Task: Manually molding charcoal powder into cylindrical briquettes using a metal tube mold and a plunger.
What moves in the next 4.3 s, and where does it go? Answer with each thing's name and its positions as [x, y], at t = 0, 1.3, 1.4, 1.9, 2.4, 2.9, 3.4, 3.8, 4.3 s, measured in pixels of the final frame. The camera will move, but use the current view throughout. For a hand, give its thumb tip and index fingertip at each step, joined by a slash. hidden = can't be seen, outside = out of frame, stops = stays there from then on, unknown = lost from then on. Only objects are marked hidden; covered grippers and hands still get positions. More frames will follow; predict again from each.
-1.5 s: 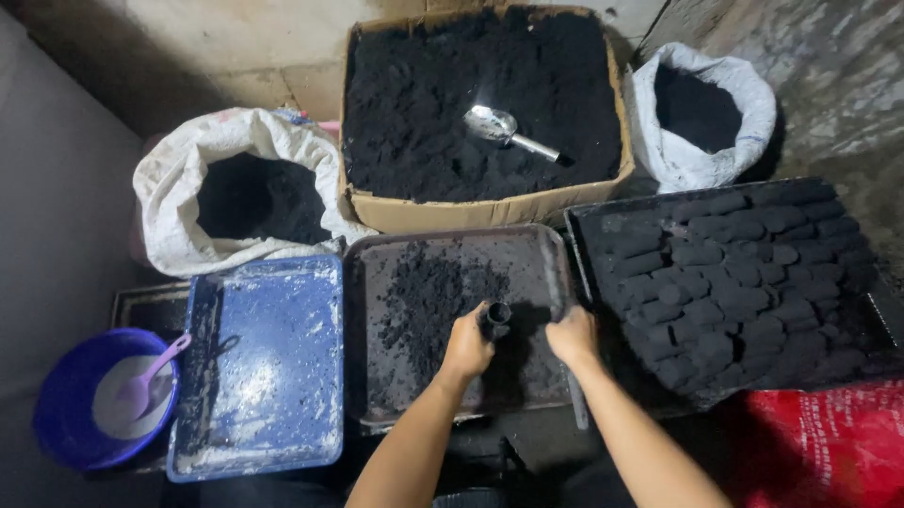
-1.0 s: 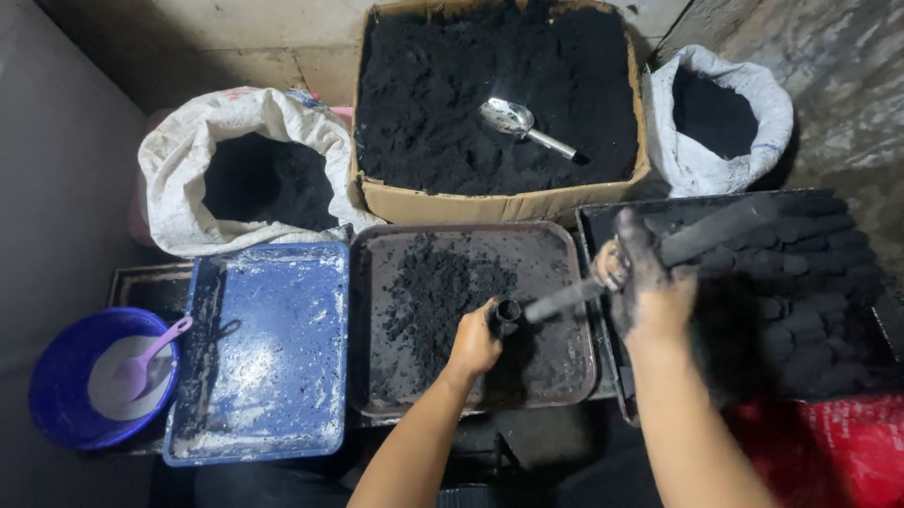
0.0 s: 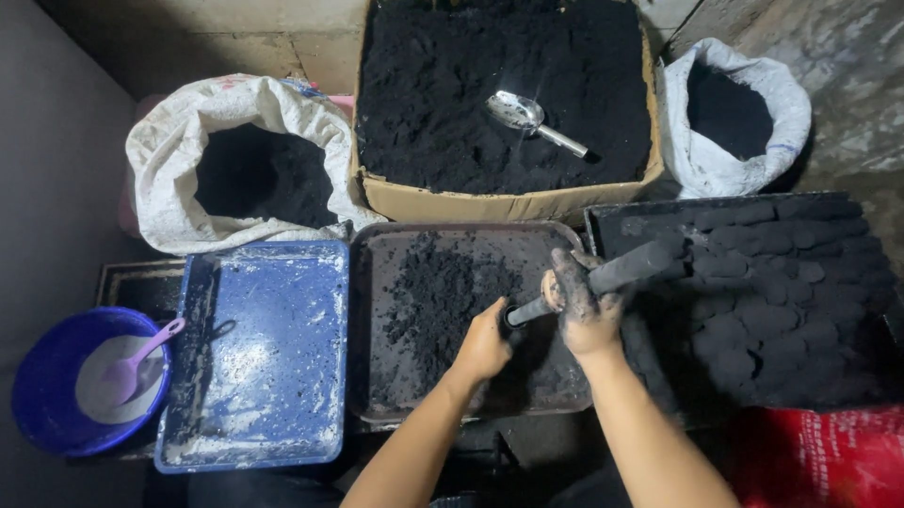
short black metal tube mold: [508, 323] [526, 307] [516, 316] [515, 318] [513, 316] [530, 302] [533, 302] [519, 314] [512, 320]
long gray plunger rod: [593, 282] [576, 268] [573, 273] [625, 323] [595, 309] [595, 290] [603, 291] [585, 287] [579, 293]
left hand: [507, 335]/[509, 309] [536, 305]/[541, 302] [542, 314]/[527, 306] [530, 320]/[530, 311] [530, 316]/[528, 312] [548, 296]/[534, 312] [541, 306]/[535, 313] [537, 312]/[516, 285] [537, 330]/[536, 315]
right hand: [551, 255]/[548, 261] [536, 254]/[547, 275] [539, 253]/[556, 289] [633, 322]/[597, 285] [570, 299]/[562, 281] [560, 291]/[568, 287] [591, 264]/[581, 291] [542, 274]/[555, 283] [537, 292]/[541, 288]

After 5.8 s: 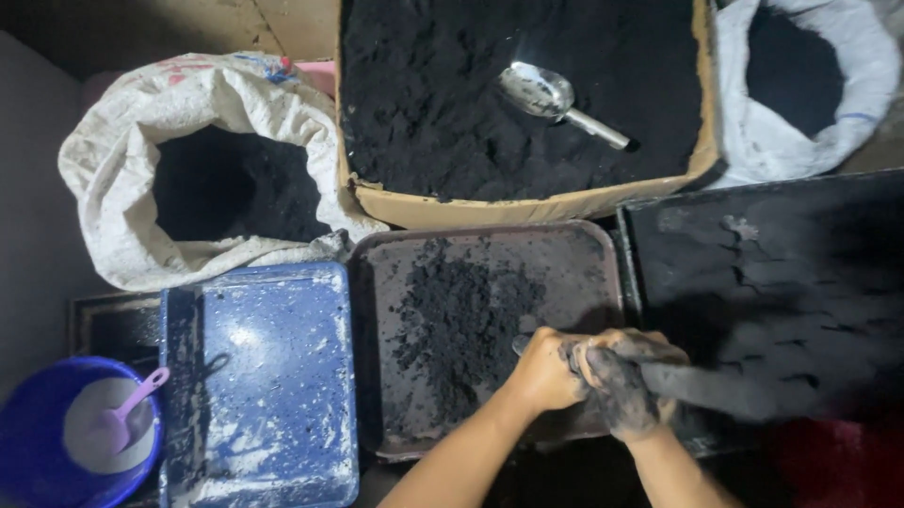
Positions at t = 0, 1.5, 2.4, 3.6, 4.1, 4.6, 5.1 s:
short black metal tube mold: [568, 358] [547, 367] hidden [541, 365] [547, 376] stops
long gray plunger rod: [661, 380] [627, 373] [661, 395] [670, 398] [655, 379] [661, 404] [631, 386]
left hand: [602, 360]/[576, 374] [581, 372]/[578, 362] [630, 358]/[603, 378] [556, 381]/[557, 365] [568, 389]/[570, 371] [642, 375]/[624, 399] [609, 359]/[613, 364]
right hand: [690, 360]/[652, 367] [582, 370]/[601, 393] [598, 361]/[603, 370] [610, 389]/[635, 398] [594, 372]/[614, 383] [585, 372]/[601, 400] [581, 350]/[596, 378]

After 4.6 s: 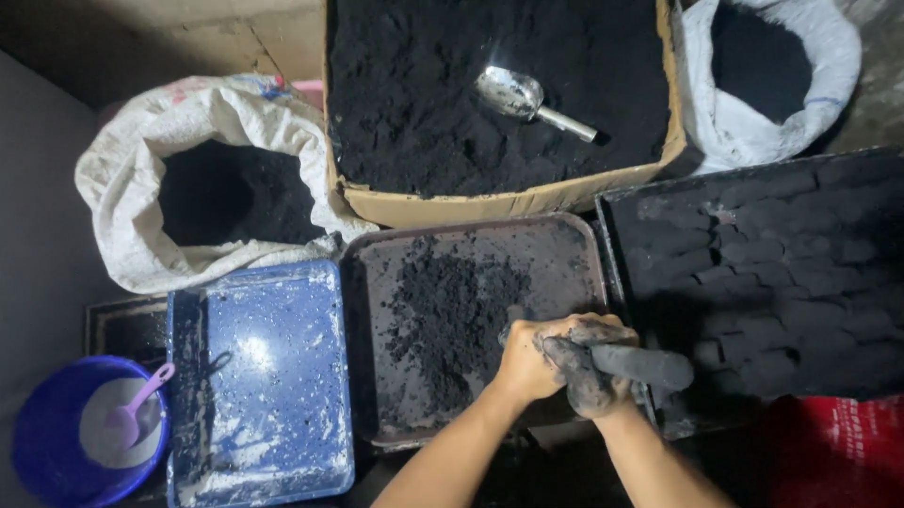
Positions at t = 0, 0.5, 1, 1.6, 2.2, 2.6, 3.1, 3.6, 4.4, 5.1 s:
short black metal tube mold: [522, 349] [523, 349] [523, 349] [523, 369] hidden hidden hidden [520, 353] [515, 363] [535, 339]
long gray plunger rod: [616, 360] [592, 348] [589, 347] [617, 358] [599, 356] [612, 363] [573, 339] [590, 355] [583, 354] [598, 346]
left hand: [593, 331]/[579, 355] [571, 325]/[577, 331] [524, 363]/[506, 328] [547, 384]/[552, 365] [565, 356]/[566, 337] [570, 332]/[580, 337] [552, 323]/[554, 328] [531, 353]/[540, 348] [522, 375]/[548, 363] [560, 338]/[573, 337]
right hand: [547, 335]/[562, 361] [545, 318]/[560, 344] [551, 323]/[556, 363] [569, 356]/[591, 366] [548, 345]/[552, 358] [579, 339]/[565, 330] [561, 328]/[540, 324] [554, 329]/[553, 346] [586, 320]/[579, 347] [555, 335]/[564, 333]

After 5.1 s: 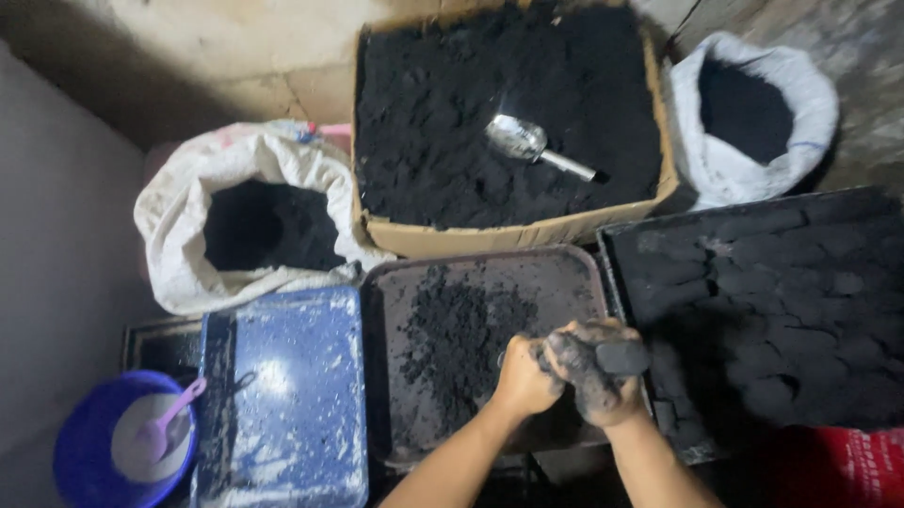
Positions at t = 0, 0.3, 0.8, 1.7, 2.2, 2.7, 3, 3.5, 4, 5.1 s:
short black metal tube mold: [541, 356] [536, 349] [534, 351] [511, 371] [525, 354] [524, 348] [521, 350] [510, 384] [509, 378] hidden
long gray plunger rod: [596, 357] [605, 364] [581, 333] [583, 405] [571, 330] [564, 318] [564, 331] [572, 379] [594, 493] [569, 338]
left hand: [564, 354]/[576, 354] [559, 345]/[543, 361] [548, 338]/[544, 343] [529, 382]/[535, 367] [556, 360]/[543, 370] [548, 346]/[528, 361] [545, 352]/[533, 358] [513, 411]/[530, 366] [513, 387]/[506, 359] [561, 365]/[542, 360]
right hand: [558, 347]/[565, 345] [552, 347]/[556, 352] [546, 320]/[554, 342] [567, 388]/[572, 392] [539, 313]/[546, 312] [535, 326]/[536, 297] [507, 322]/[521, 309] [527, 353]/[531, 351] [573, 470]/outside [580, 331]/[571, 316]

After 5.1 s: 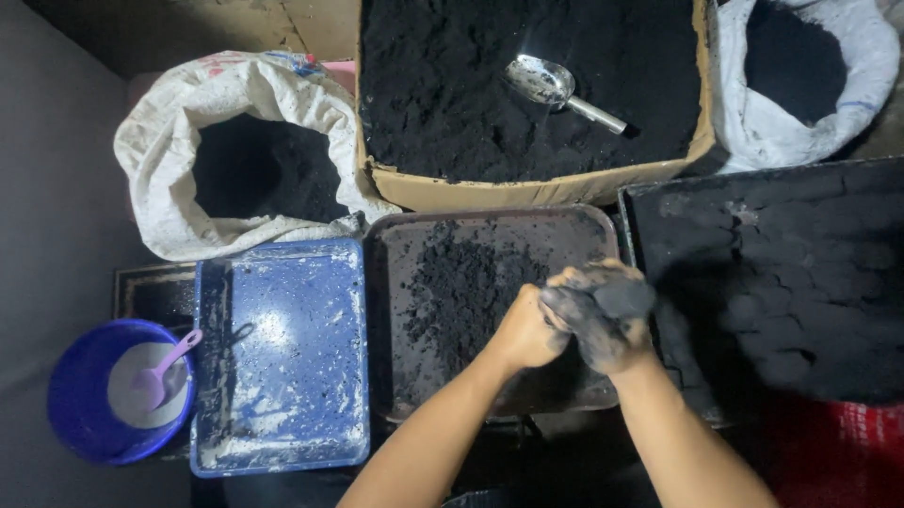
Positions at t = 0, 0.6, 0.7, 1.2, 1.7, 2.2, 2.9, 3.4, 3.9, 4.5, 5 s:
short black metal tube mold: hidden [555, 305] [547, 308] [524, 335] [522, 333] [538, 330] [527, 336] [520, 340] [517, 336] [539, 336] [528, 333]
long gray plunger rod: [602, 303] [606, 288] [602, 292] [604, 382] [591, 333] [607, 328] [587, 312] [592, 336] [596, 369] [589, 326] [594, 313]
left hand: [584, 330]/[564, 324] [576, 305]/[585, 284] [574, 297]/[556, 316] [540, 339]/[538, 325] [539, 349]/[546, 335] [569, 350]/[565, 315] [581, 313]/[585, 310] [545, 349]/[510, 324] [536, 349]/[531, 333] [572, 344]/[565, 312] [558, 320]/[544, 318]
right hand: [614, 296]/[605, 279] [561, 274]/[569, 277] [554, 276]/[565, 285] [561, 343]/[586, 369] [609, 320]/[611, 342] [548, 308]/[564, 314] [538, 293]/[578, 311] [551, 292]/[564, 342] [536, 365]/[566, 389] [553, 321]/[562, 323] [589, 298]/[578, 302]

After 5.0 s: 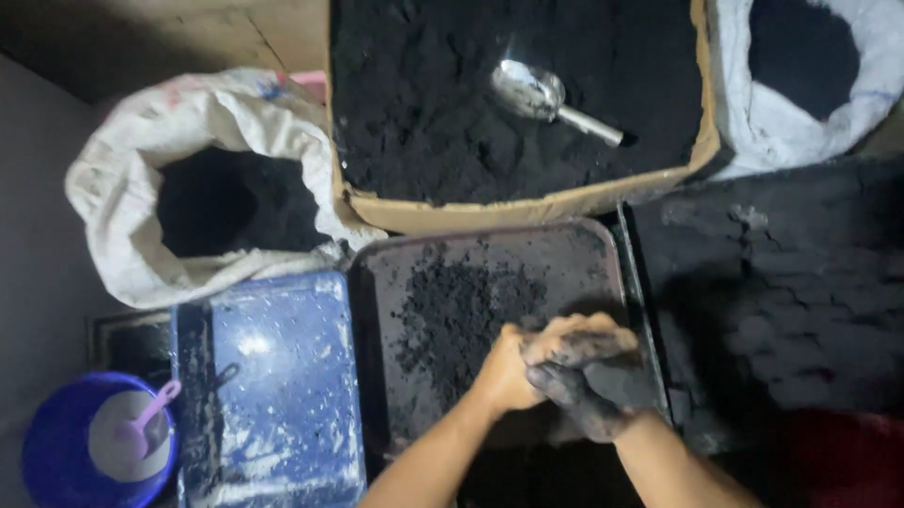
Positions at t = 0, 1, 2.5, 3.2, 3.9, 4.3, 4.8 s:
short black metal tube mold: [525, 387] [509, 369] [520, 359] [507, 381] [510, 374] [530, 368] [538, 361]
long gray plunger rod: [596, 375] [613, 411] [607, 399] [550, 412] [574, 436] [605, 413] [614, 384]
left hand: [557, 372]/[543, 370] [523, 385]/[519, 355] [544, 361]/[534, 369] [524, 390]/[519, 367] [525, 391]/[528, 379] [547, 366]/[545, 368] [561, 348]/[542, 370]
right hand: [590, 359]/[578, 361] [574, 381]/[587, 371] [546, 373]/[554, 385] [502, 378]/[523, 385] [528, 415]/[542, 443] [567, 423]/[575, 427] [630, 415]/[605, 394]

